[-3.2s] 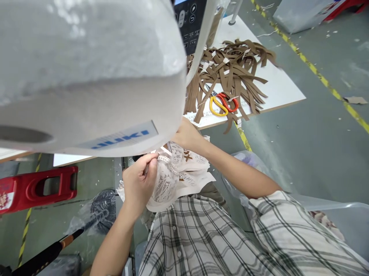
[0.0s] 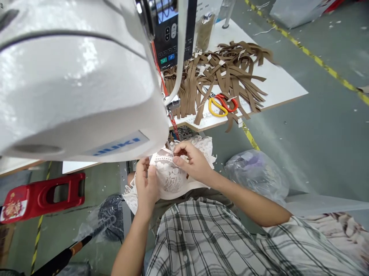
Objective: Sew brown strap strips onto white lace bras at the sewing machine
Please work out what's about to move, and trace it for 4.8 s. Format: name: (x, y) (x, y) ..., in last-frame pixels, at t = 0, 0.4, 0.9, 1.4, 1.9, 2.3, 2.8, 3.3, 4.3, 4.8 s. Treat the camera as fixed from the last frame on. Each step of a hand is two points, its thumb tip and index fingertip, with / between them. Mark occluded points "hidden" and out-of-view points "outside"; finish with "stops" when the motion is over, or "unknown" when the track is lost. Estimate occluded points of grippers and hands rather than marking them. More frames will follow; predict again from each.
white lace bra: (172, 176) (172, 180) (171, 179) (171, 193) (164, 200) (161, 203) (165, 228) (190, 212) (184, 206) (179, 214)
brown strap strip: hidden hidden hidden (174, 151) (184, 193) (184, 199) (134, 191) hidden hidden hidden
left hand: (152, 165)/(150, 158) (151, 164)/(152, 178) (148, 161)/(151, 174) (163, 177)/(158, 183) (166, 187)/(158, 198) (162, 190)/(156, 200) (126, 198)/(139, 201) (185, 186)/(182, 191) (171, 181)/(172, 188) (169, 191)/(169, 195)
right hand: (173, 158)/(175, 154) (173, 158)/(176, 154) (174, 159)/(177, 154) (180, 164)/(174, 167) (179, 211)/(173, 213) (178, 210)/(172, 209) (190, 204)/(193, 206) (195, 154)/(196, 157) (208, 78)/(213, 71) (206, 83)/(207, 88)

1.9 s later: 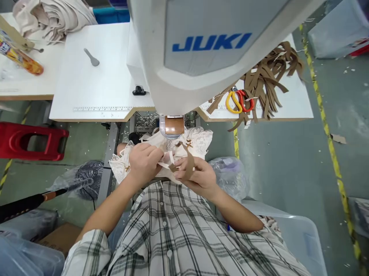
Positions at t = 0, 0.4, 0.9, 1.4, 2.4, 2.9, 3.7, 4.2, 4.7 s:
white lace bra: (164, 165) (160, 167) (157, 189) (185, 181) (181, 175) (180, 178) (176, 188) (181, 176) (190, 169)
brown strap strip: (188, 163) (184, 169) (138, 148) hidden hidden hidden hidden hidden hidden
brown strap strip: hidden hidden hidden hidden hidden (288, 43) (202, 141) (199, 146) (191, 140)
left hand: (169, 154)/(157, 163) (165, 156)/(155, 164) (130, 152)/(140, 160) (189, 158)/(181, 163) (177, 150)/(172, 158) (177, 156)/(173, 161) (185, 166)/(173, 176) (182, 153)/(172, 166) (181, 154)/(182, 148)
right hand: (177, 177)/(174, 176) (175, 177)/(170, 174) (183, 177)/(182, 180) (208, 132)/(205, 137) (241, 64)/(248, 58) (259, 53)/(252, 64) (220, 123)/(208, 133) (195, 148)/(190, 150) (193, 130)/(187, 134)

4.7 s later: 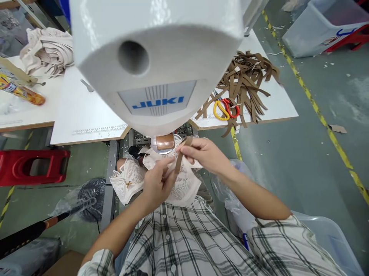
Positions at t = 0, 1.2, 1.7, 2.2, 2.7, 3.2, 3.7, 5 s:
white lace bra: (183, 184) (170, 169) (171, 166) (173, 166) (173, 165) (173, 162) (171, 162) (178, 157)
left hand: (173, 170)/(173, 164) (163, 144)/(169, 143) (162, 143)/(169, 141) (163, 144)/(168, 141) (160, 145)/(164, 142) (154, 147)/(158, 144) (151, 146)/(153, 141) (171, 156)/(170, 139)
right hand: (181, 147)/(177, 149) (163, 122)/(170, 121) unknown

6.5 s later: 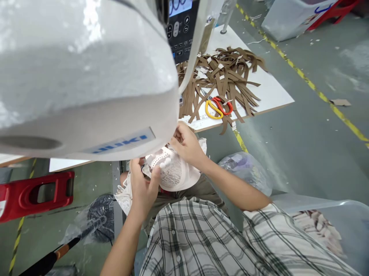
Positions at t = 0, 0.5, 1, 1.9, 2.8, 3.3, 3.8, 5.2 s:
white lace bra: (173, 170) (172, 174) (172, 174) (202, 194) (194, 204) (178, 200) (177, 203) (184, 202)
brown strap strip: hidden hidden hidden (178, 157) (174, 170) (201, 186) (201, 191) (172, 168)
left hand: (158, 166)/(147, 153) (160, 164)/(148, 153) (156, 166)/(143, 154) (171, 177)/(178, 176) (177, 185)/(178, 189) (175, 190)/(172, 195) (177, 195)/(179, 194) (178, 188)/(179, 195)
right hand: (166, 137)/(165, 131) (163, 157)/(169, 149) (163, 158)/(169, 149) (192, 175)/(183, 170) (185, 188)/(184, 186) (188, 204)/(188, 202) (188, 205)/(188, 201) (178, 180)/(177, 184)

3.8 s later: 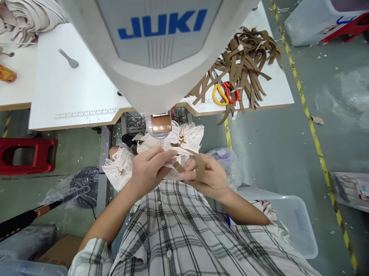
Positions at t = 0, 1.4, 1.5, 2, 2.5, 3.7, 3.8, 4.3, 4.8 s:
brown strap strip: (197, 161) (171, 138) (171, 137) (171, 134) (169, 135) (168, 138) stops
red and yellow scissors: (224, 92) (224, 92) (224, 92) (219, 89) (221, 90) (196, 161) stops
left hand: (173, 161)/(175, 161) (174, 158)/(172, 165) (174, 157)/(171, 166) (169, 153)/(171, 158) (166, 151)/(168, 159) (167, 151)/(170, 160) stops
right hand: (182, 171)/(182, 169) (175, 151)/(173, 155) (176, 148)/(174, 154) (220, 94)/(222, 87) (221, 88)/(236, 86) (203, 170)/(196, 160) stops

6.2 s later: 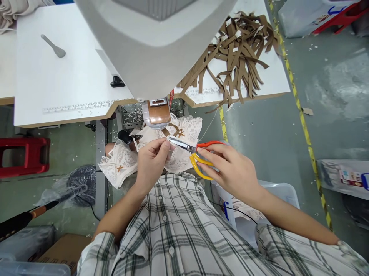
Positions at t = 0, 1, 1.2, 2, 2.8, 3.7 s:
white lace bra: (178, 159) (177, 160) (177, 160) (173, 160) (213, 187) (161, 139)
red and yellow scissors: (197, 152) (196, 152) (195, 152) (213, 123) (226, 74) (226, 74)
left hand: (169, 141)/(174, 150) (167, 143)/(171, 151) (166, 144)/(169, 150) (164, 142)/(164, 150) (175, 169)/(174, 155) (104, 172)/(98, 172)
right hand: (202, 161)/(198, 151) (203, 161)/(196, 150) (204, 162)/(195, 151) (214, 126)/(214, 115) (257, 185)/(219, 175) (165, 133)/(169, 132)

